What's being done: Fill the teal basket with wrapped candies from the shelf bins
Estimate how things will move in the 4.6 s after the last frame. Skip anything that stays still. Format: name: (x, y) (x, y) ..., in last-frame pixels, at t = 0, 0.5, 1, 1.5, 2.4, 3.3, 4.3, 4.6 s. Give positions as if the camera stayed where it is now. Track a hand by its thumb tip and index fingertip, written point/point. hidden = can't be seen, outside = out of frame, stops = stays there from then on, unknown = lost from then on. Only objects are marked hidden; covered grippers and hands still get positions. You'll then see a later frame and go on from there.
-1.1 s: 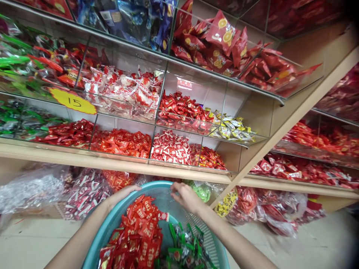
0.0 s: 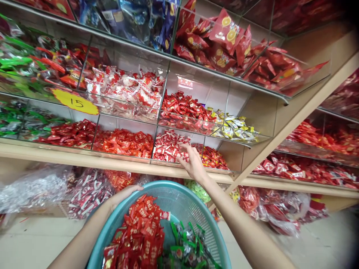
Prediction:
teal plastic basket: (159, 230) (160, 236) (160, 236) (159, 234) hidden (160, 241) (160, 236) (159, 235)
right hand: (179, 158)/(178, 148) (181, 215)/(174, 206) (176, 215)/(169, 206) (174, 209)/(169, 200) (184, 157)/(183, 152) (176, 215)/(174, 211) (181, 171)/(180, 172) (186, 162)/(178, 151)

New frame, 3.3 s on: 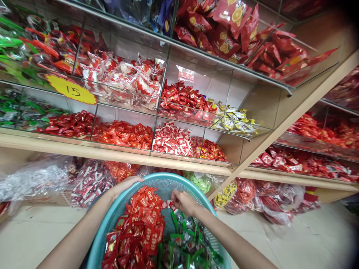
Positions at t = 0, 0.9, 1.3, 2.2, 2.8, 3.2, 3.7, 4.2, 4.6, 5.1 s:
small red-and-white wrapped candy: hidden hidden hidden (186, 145) (167, 205) (166, 208) hidden hidden hidden hidden
green-edged clear wrapped candy: hidden hidden hidden hidden hidden hidden hidden (175, 217) (176, 224) hidden
right hand: (174, 204)/(172, 201) (179, 162)/(179, 163) (185, 154)/(177, 143) (186, 149)/(181, 146) (169, 209)/(169, 206) (168, 214)/(167, 213) (175, 220)/(176, 215) (174, 221)/(176, 214) (176, 226)/(180, 222) outside

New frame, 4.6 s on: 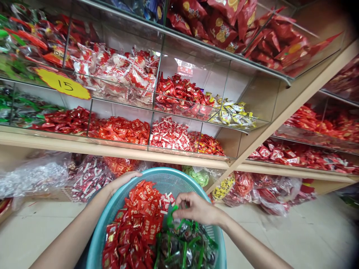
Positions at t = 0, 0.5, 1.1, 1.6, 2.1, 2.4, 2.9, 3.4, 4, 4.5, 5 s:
teal plastic basket: (156, 223) (156, 222) (156, 222) (155, 222) (155, 223) (155, 223) (156, 220) (158, 213) (158, 216) (157, 220) (157, 220)
green-edged clear wrapped candy: hidden hidden hidden (182, 206) (182, 199) (183, 253) hidden hidden hidden hidden hidden
small red-and-white wrapped candy: hidden hidden hidden hidden hidden hidden hidden hidden (171, 143) (168, 171) (173, 199)
right hand: (173, 217)/(177, 213) outside (188, 213)/(181, 214) (185, 210)/(181, 205) (182, 202)/(179, 197) (187, 261)/(179, 250) (179, 180)/(177, 178) (168, 142)/(173, 141) (169, 143)/(175, 140) (169, 174)/(173, 170) (177, 207)/(174, 200)

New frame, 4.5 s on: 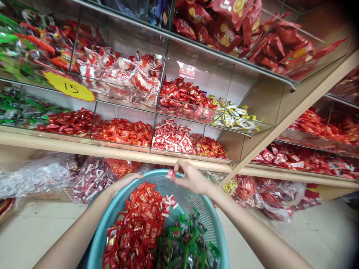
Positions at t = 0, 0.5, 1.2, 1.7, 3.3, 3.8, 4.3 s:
teal plastic basket: (159, 223) (159, 224) (158, 221) hidden (158, 219) (158, 214) (158, 212)
small red-and-white wrapped candy: (171, 174) (175, 202) hidden hidden hidden hidden hidden
right hand: (172, 177)/(176, 173) (179, 211)/(176, 203) (170, 209)/(167, 206) (169, 170)/(167, 170) (175, 192)/(175, 197) (170, 181)/(170, 185) (170, 144)/(170, 142)

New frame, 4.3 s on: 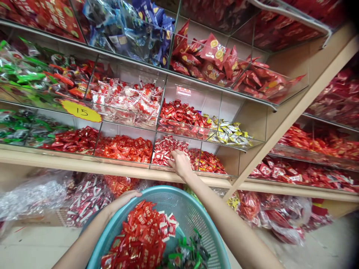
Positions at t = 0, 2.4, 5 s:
right hand: (170, 160)/(170, 158) (175, 163)/(178, 160) (190, 165)/(190, 170)

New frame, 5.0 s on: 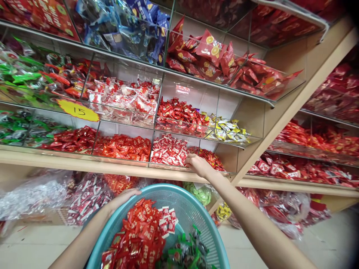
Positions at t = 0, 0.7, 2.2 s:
teal plastic basket: (158, 233) (157, 240) (158, 236)
small red-and-white wrapped candy: (186, 161) (172, 198) hidden
right hand: (189, 163)/(189, 168) (175, 191)/(173, 194) (183, 160)/(180, 151)

